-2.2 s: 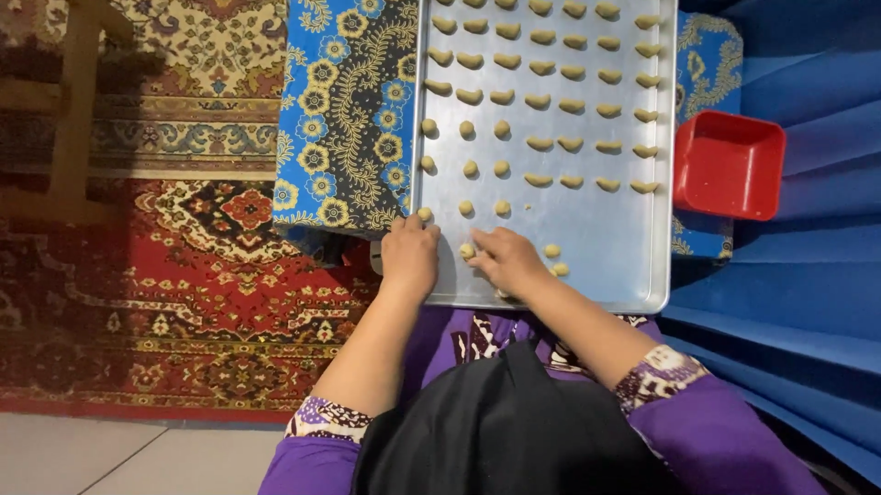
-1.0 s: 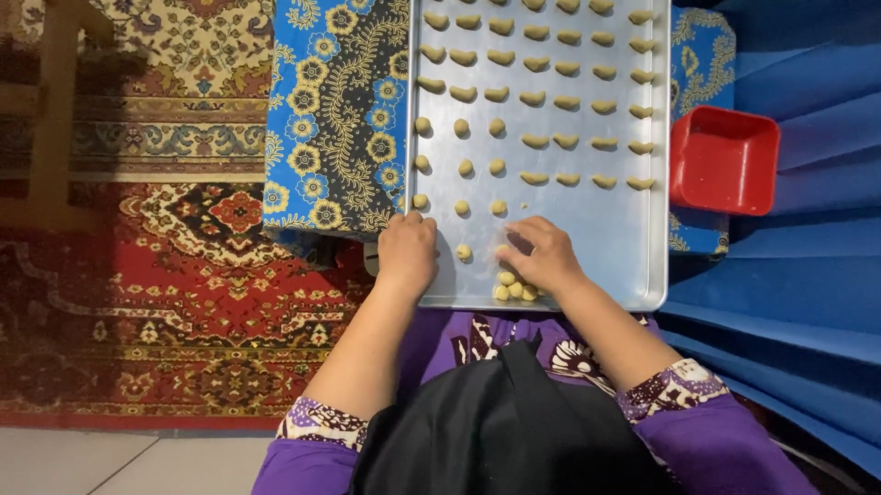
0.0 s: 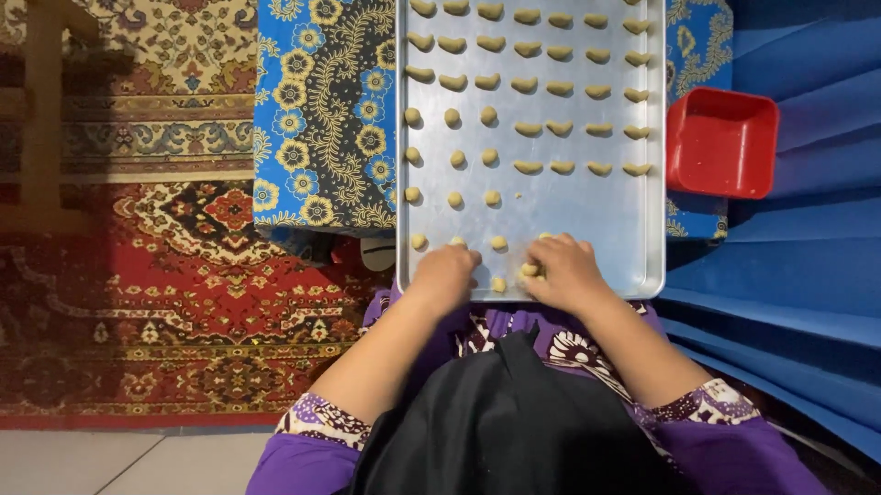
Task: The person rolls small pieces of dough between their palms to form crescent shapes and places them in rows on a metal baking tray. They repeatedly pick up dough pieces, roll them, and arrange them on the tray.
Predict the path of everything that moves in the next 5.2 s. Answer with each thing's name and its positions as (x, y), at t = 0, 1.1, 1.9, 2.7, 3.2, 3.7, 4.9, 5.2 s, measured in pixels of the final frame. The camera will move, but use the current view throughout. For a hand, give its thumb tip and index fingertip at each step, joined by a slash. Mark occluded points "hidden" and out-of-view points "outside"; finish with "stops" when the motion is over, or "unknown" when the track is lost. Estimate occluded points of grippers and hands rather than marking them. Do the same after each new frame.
round dough ball: hidden (543, 238) (543, 238) (529, 234) (494, 283) stops
round dough ball: hidden hidden hidden hidden hidden hidden (594, 245) (559, 233)
left hand: (470, 285)/(472, 269) (435, 232)/(431, 220) (439, 245)/(433, 236) (427, 282)/(433, 272) (439, 285)/(443, 281) (444, 292)/(454, 281) (455, 242)/(453, 231) (474, 258)/(473, 248)
right hand: (524, 284)/(534, 267) (451, 286)/(446, 271) (458, 290)/(460, 294) (527, 243)/(537, 235) (504, 295)/(504, 283) (494, 292)/(497, 277) (586, 256)/(586, 238) (550, 242)/(552, 227)

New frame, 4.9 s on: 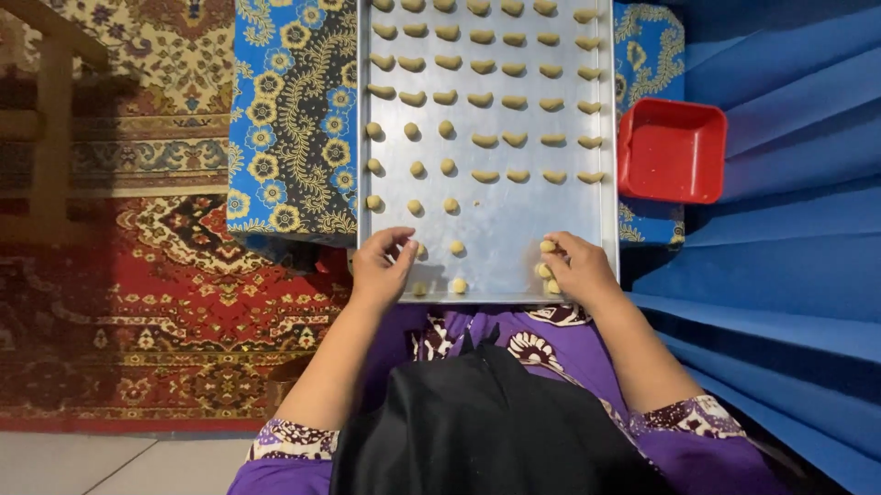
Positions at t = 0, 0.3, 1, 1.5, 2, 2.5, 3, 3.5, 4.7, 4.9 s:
round dough ball: (548, 246) (515, 236) (485, 202) stops
round dough ball: hidden hidden hidden (533, 254) (518, 201) stops
round dough ball: hidden hidden hidden hidden hidden hidden hidden (559, 265) (590, 204) (590, 204)
round dough ball: hidden hidden hidden hidden hidden hidden hidden hidden (536, 263) (532, 240)
left hand: (413, 244)/(411, 233) (434, 260)/(434, 250) (447, 269)/(448, 260) (464, 268)/(465, 264) stops
right hand: (545, 258)/(546, 241) (512, 245)/(513, 231) (527, 254)/(540, 240) (529, 262)/(532, 253) (519, 208)/(532, 191) (539, 266)/(539, 264) (560, 208)/(562, 200) (546, 278)/(563, 271) (528, 277)/(529, 262) (526, 249)/(531, 233)

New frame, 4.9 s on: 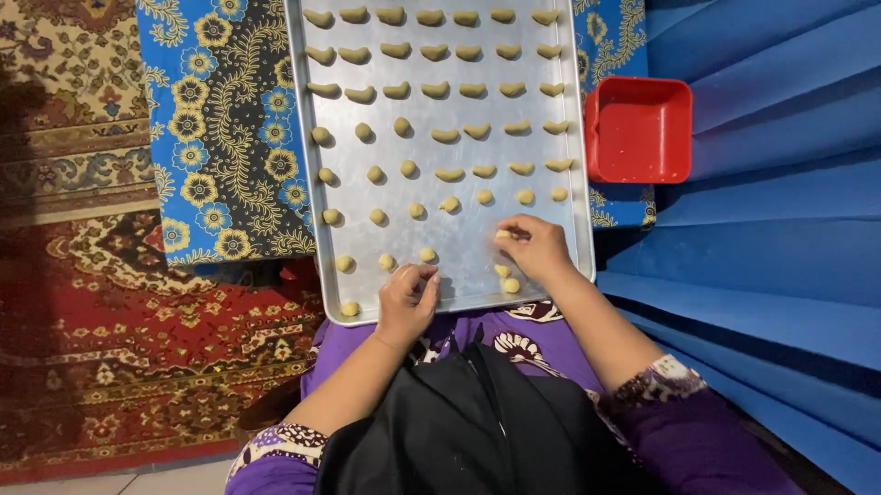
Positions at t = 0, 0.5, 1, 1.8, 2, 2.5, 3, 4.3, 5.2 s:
round dough ball: hidden hidden hidden (388, 302) (388, 302) (388, 302) (388, 302) (413, 282) (562, 217)
round dough ball: (433, 293) (433, 293) (433, 293) (433, 293) (433, 293) (433, 293) (432, 290) (455, 230) (455, 230)
round dough ball: (511, 286) (509, 284) (526, 226) stops
left hand: (436, 274)/(433, 279) (436, 275)/(434, 273) (435, 275)/(435, 273) (372, 254)/(371, 250) (361, 247)/(360, 240) (364, 243)/(361, 236) (371, 243)/(367, 236) (424, 293)/(421, 279) (340, 305)/(347, 302)
right hand: (496, 244)/(501, 227) (497, 296)/(512, 274) (523, 228)/(525, 216) (469, 254)/(469, 238) (447, 224)/(443, 207) (449, 219)/(450, 221) (427, 297)/(445, 278) (431, 278)/(435, 292) (556, 225)/(570, 221)

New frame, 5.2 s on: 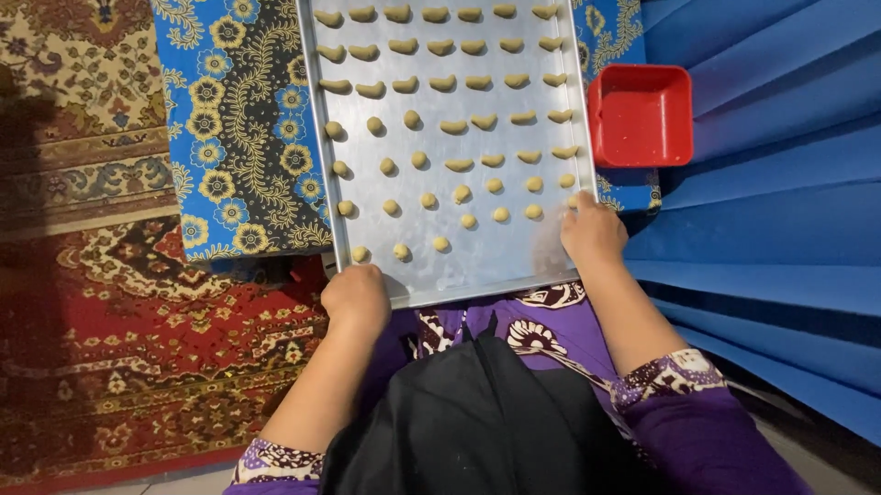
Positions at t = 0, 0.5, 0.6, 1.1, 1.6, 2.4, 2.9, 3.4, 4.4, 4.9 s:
small dough scrap: hidden hidden hidden (536, 252) hidden hidden hidden hidden hidden (569, 242)
left hand: (358, 298)/(365, 295) (438, 289)/(435, 272) (451, 287)/(448, 278) (409, 279)/(406, 256) (423, 299)/(421, 274) (429, 302)/(423, 286) (430, 302)/(423, 287) (427, 300)/(423, 286) (431, 300)/(424, 278) (445, 297)/(448, 277)
right hand: (565, 214)/(579, 210) (459, 288)/(449, 266) (446, 280)/(437, 278) (505, 253)/(507, 238) (518, 247)/(529, 231) (500, 235)/(517, 211) (497, 231)/(504, 204) (469, 235)/(470, 217) (502, 267)/(496, 261) (584, 237)/(581, 226)

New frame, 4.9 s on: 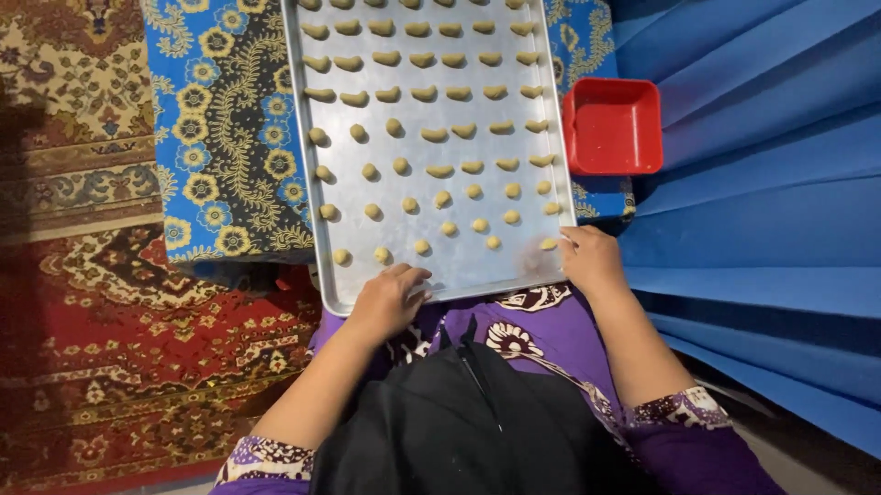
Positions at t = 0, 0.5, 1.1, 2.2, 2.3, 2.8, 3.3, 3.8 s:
round dough ball: (551, 208) (545, 212) (543, 237) (466, 291) (465, 290) (475, 272) (456, 276) hidden
left hand: (425, 297)/(428, 278) (445, 282)/(444, 267) (461, 275)/(455, 257) (452, 289)/(451, 288) (451, 286)/(449, 287) (451, 281)/(448, 274) (444, 234)/(470, 240) (407, 216)/(464, 228)
right hand: (563, 240)/(560, 230) (540, 216)/(543, 211) (529, 242)/(531, 235) (452, 296)/(449, 288) (450, 299)/(449, 284) (467, 278)/(462, 266) (452, 275)/(452, 264) (414, 352)/(406, 241)

